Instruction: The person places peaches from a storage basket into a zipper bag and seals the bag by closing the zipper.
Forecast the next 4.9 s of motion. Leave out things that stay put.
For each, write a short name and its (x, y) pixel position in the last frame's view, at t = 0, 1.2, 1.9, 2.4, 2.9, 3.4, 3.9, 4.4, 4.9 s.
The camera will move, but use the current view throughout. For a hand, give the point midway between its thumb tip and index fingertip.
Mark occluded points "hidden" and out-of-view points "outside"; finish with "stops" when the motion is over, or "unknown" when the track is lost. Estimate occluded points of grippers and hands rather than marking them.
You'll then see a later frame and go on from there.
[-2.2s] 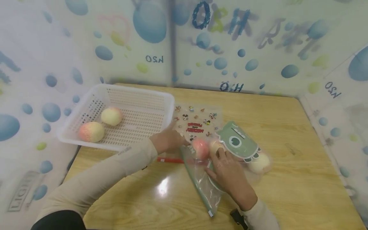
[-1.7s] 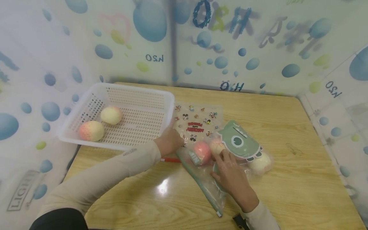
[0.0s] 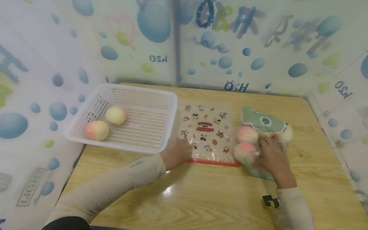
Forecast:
green cartoon zipper bag filled with peaches: (263, 141) (266, 139) (268, 130) (268, 123) stops
clear Mickey bag with red zipper: (205, 132) (205, 132) (205, 132) (205, 132) (205, 132) (207, 132) (206, 136) (194, 131) (194, 129)
left hand: (181, 151) (184, 149) (185, 149) (185, 151) (185, 150) (187, 155) (187, 155) (185, 147) (184, 143)
right hand: (258, 150) (243, 144) (249, 133) (249, 126) (250, 127) (212, 173) (214, 168) (224, 151) (231, 146)

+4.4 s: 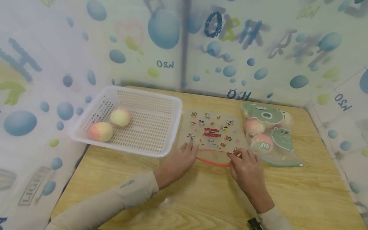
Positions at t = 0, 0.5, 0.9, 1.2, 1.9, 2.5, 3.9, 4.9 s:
yellow-pink peach: (120, 118) (120, 118) (120, 118) (120, 118) (120, 118) (120, 118) (134, 125) (161, 130)
left hand: (189, 151) (188, 148) (191, 144) (196, 148) (189, 146) (150, 111) (136, 125) (161, 132)
right hand: (227, 157) (234, 152) (239, 151) (231, 151) (227, 152) stops

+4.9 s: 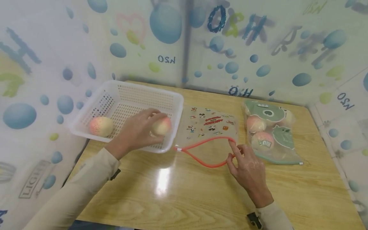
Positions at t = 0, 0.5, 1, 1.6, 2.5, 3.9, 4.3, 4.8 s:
yellow-pink peach: (161, 126) (175, 136) (189, 151) (201, 165) (200, 112) stops
left hand: (162, 128) (175, 139) (190, 157) (199, 173) (201, 165) (173, 131) (134, 112) (113, 118)

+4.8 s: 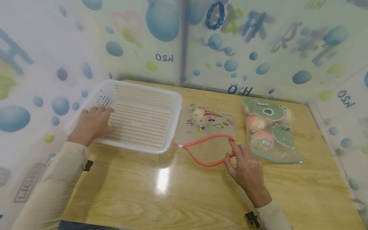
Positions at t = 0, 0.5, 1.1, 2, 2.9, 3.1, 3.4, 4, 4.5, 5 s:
yellow-pink peach: (99, 126) (101, 125) (104, 126) (130, 127) (152, 132) (156, 134) (159, 136) (172, 148) (187, 162) (201, 169)
left hand: (111, 119) (104, 124) (107, 126) (132, 125) (155, 135) (157, 136) (159, 139) (169, 151) (186, 164) (198, 173)

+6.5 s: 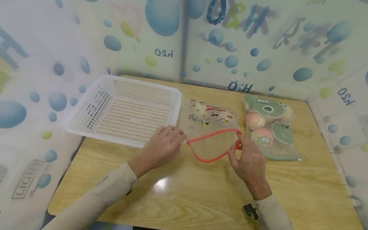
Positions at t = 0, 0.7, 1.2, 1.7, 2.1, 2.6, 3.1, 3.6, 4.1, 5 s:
clear Mickey bag with red zipper: (212, 125) (215, 125) (217, 124) (220, 125) stops
left hand: (179, 139) (179, 135) (175, 130) (179, 132) (181, 135) (185, 136) (187, 137) (186, 138) (186, 139) (189, 138)
right hand: (233, 140) (246, 139) (261, 138) (267, 135) (264, 136) (225, 141) (192, 138) (191, 138) (192, 138) (194, 138)

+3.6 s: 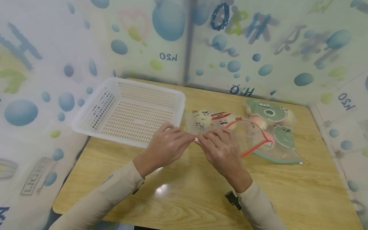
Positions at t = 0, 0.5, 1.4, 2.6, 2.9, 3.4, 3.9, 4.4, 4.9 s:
left hand: (191, 139) (190, 140) (193, 139) (188, 140) (187, 140) (185, 140) (183, 140) (180, 138) (180, 138)
right hand: (195, 138) (196, 139) (198, 139) (204, 139) (206, 139) (209, 139) (211, 139) (216, 140) (223, 142)

